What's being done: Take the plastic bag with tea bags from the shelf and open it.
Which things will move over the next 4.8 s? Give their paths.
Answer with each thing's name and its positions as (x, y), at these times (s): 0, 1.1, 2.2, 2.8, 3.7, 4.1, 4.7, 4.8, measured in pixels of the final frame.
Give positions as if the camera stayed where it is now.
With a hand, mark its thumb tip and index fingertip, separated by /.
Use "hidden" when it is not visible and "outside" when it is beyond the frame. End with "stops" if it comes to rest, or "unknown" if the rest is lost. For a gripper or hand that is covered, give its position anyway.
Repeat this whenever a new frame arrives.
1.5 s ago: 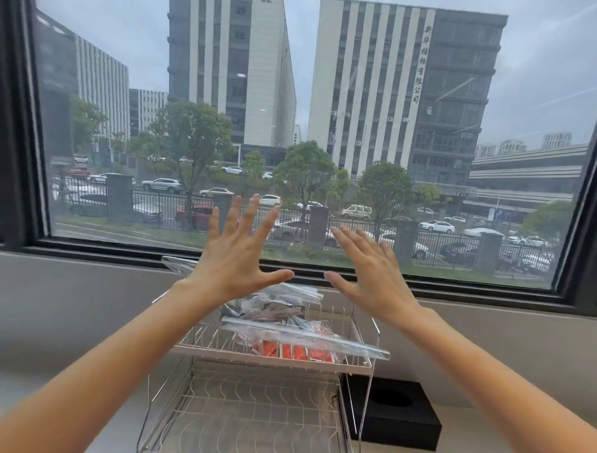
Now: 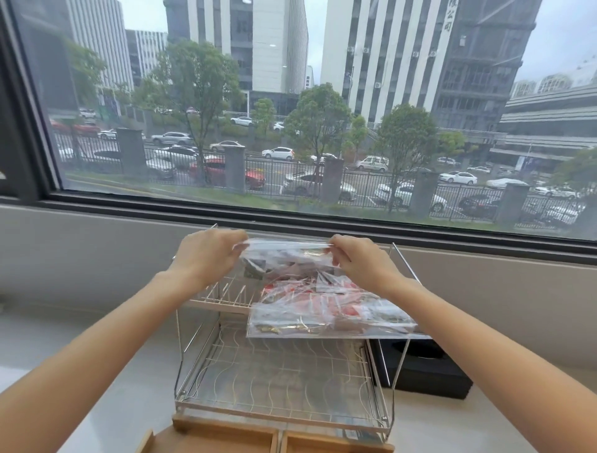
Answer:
clear plastic bag for gray tea bags: (285, 260) (373, 261) outside outside outside outside outside outside
pile of gray and white tea bags: (275, 269) (371, 353) outside outside outside outside outside outside
left hand: (247, 233)/(245, 231) (301, 93)/(299, 91) outside outside outside outside (283, 418)/(294, 424) (277, 411)/(283, 419)
right hand: (333, 240)/(329, 248) (469, 87)/(453, 81) outside outside outside outside (477, 429)/(491, 447) (489, 435)/(496, 441)

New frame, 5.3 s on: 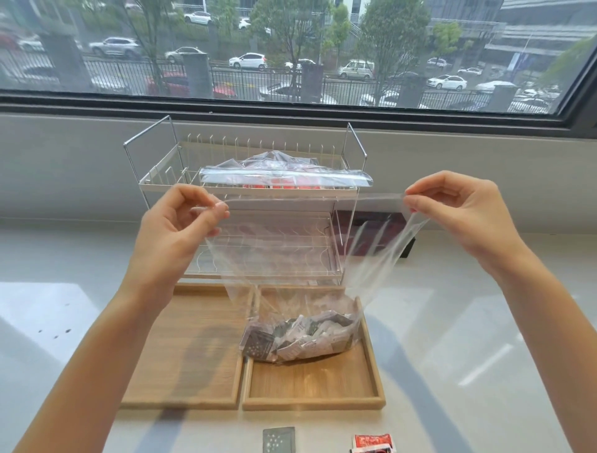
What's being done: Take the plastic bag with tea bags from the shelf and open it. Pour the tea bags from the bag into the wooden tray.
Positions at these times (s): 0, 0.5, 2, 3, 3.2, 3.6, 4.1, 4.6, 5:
clear plastic bag for gray tea bags: (303, 271) (299, 272) (290, 260) (295, 263) (304, 256) (311, 306) (308, 327) (316, 307) (319, 273)
pile of gray and white tea bags: (300, 338) (298, 338) (293, 332) (298, 331) (305, 332) (313, 370) (312, 366) (306, 313) (308, 312)
left hand: (227, 207)/(218, 205) (226, 213)/(225, 208) (207, 170)/(208, 152) (259, 342)/(250, 306) (261, 345)/(255, 306) (268, 401)/(263, 353) (252, 386)/(257, 362) (247, 285)/(253, 275) (247, 231)/(249, 236)
right hand: (402, 200)/(407, 196) (400, 194)/(398, 191) (370, 193)/(373, 157) (334, 334)/(341, 323) (355, 334)/(360, 325) (370, 383)/(376, 366) (380, 385)/(376, 365) (402, 284)/(388, 277) (418, 228)/(404, 230)

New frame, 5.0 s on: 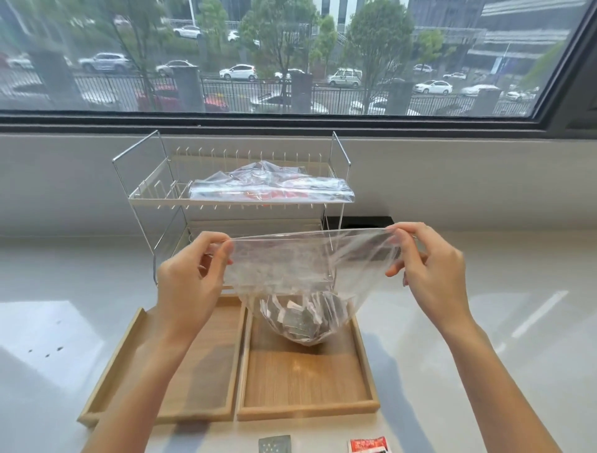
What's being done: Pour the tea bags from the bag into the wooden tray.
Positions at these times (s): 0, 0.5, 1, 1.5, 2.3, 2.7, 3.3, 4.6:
clear plastic bag for gray tea bags: (306, 278) (300, 269) (301, 250) (289, 218) (285, 335) (284, 335) (282, 324) (285, 326)
pile of gray and white tea bags: (301, 318) (298, 324) (300, 338) stops
left hand: (233, 240)/(236, 245) (227, 203)/(235, 202) (207, 156)/(215, 146) (184, 194)/(191, 192) (226, 412)/(232, 404) (229, 386)/(231, 381) (223, 324)/(221, 316) (200, 307)/(207, 306)
right hand: (399, 231)/(385, 233) (400, 193)/(392, 196) (405, 142)/(400, 149) (412, 163)/(401, 163) (365, 384)/(364, 389) (369, 348)/(360, 353) (334, 301)/(339, 292) (384, 280)/(381, 281)

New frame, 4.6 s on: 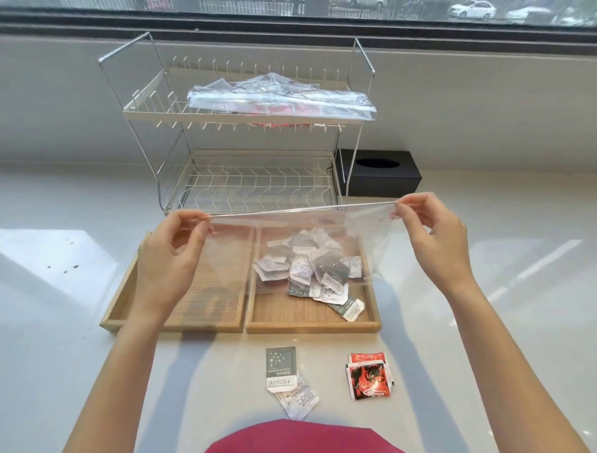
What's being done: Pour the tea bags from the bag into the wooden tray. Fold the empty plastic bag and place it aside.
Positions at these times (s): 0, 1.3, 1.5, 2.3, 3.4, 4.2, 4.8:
clear plastic bag for gray tea bags: (294, 243) (419, 234) (414, 229) (403, 228) stops
clear plastic bag of red packets: (280, 101) (280, 101) (280, 101) (280, 101) (280, 101) (285, 90) outside
left hand: (205, 223)/(211, 220) (387, 225)/(369, 193) (390, 218)/(370, 190) (385, 214)/(370, 193) (286, 134)/(284, 109) (207, 30)/(234, 27) outside
right hand: (402, 204)/(399, 204) (459, 198)/(462, 186) (439, 202)/(447, 189) (419, 211)/(429, 194) (357, 148)/(361, 122) (345, 34)/(335, 38) outside

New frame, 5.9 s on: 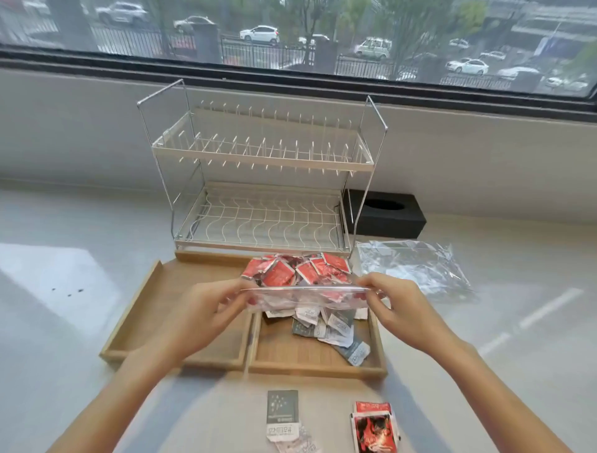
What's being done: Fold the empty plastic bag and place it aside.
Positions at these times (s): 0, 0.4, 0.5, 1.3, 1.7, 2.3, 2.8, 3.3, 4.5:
clear plastic bag of red packets: (300, 282) (296, 307) (296, 307) (298, 299) (306, 294) (305, 290) (297, 293) (302, 297) (304, 310)
left hand: (252, 300)/(264, 292) (250, 372)/(267, 357) (255, 372)/(269, 361) (247, 331)/(249, 335) (253, 299)/(264, 307) (261, 314)/(271, 302) (267, 317)/(274, 315) (257, 313)/(269, 302) (250, 328)/(254, 344)
right hand: (367, 296)/(353, 296) (322, 357)/(313, 343) (297, 361)/(290, 336) (292, 334)/(289, 323) (260, 334)/(257, 311) (269, 317)/(272, 309) (272, 295)/(270, 294) (266, 326)/(249, 315) (245, 347)/(247, 345)

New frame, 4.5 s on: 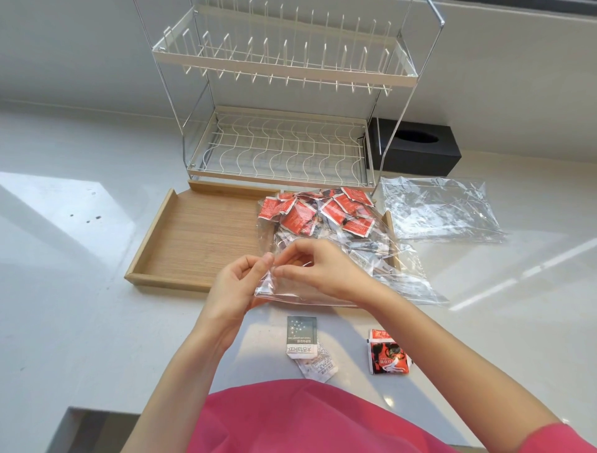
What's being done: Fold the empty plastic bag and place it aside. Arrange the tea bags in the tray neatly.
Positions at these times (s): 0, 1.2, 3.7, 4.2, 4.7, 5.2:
clear plastic bag of red packets: (326, 241) (324, 228) (301, 250) (297, 167) (228, 242) (217, 232)
left hand: (274, 254)/(278, 269) (251, 248)/(259, 256) unknown
right hand: (270, 272)/(271, 269) (355, 267)/(352, 263) (367, 210)/(367, 202) (370, 189)/(364, 201) (282, 236)/(286, 242) (254, 305)/(253, 254)

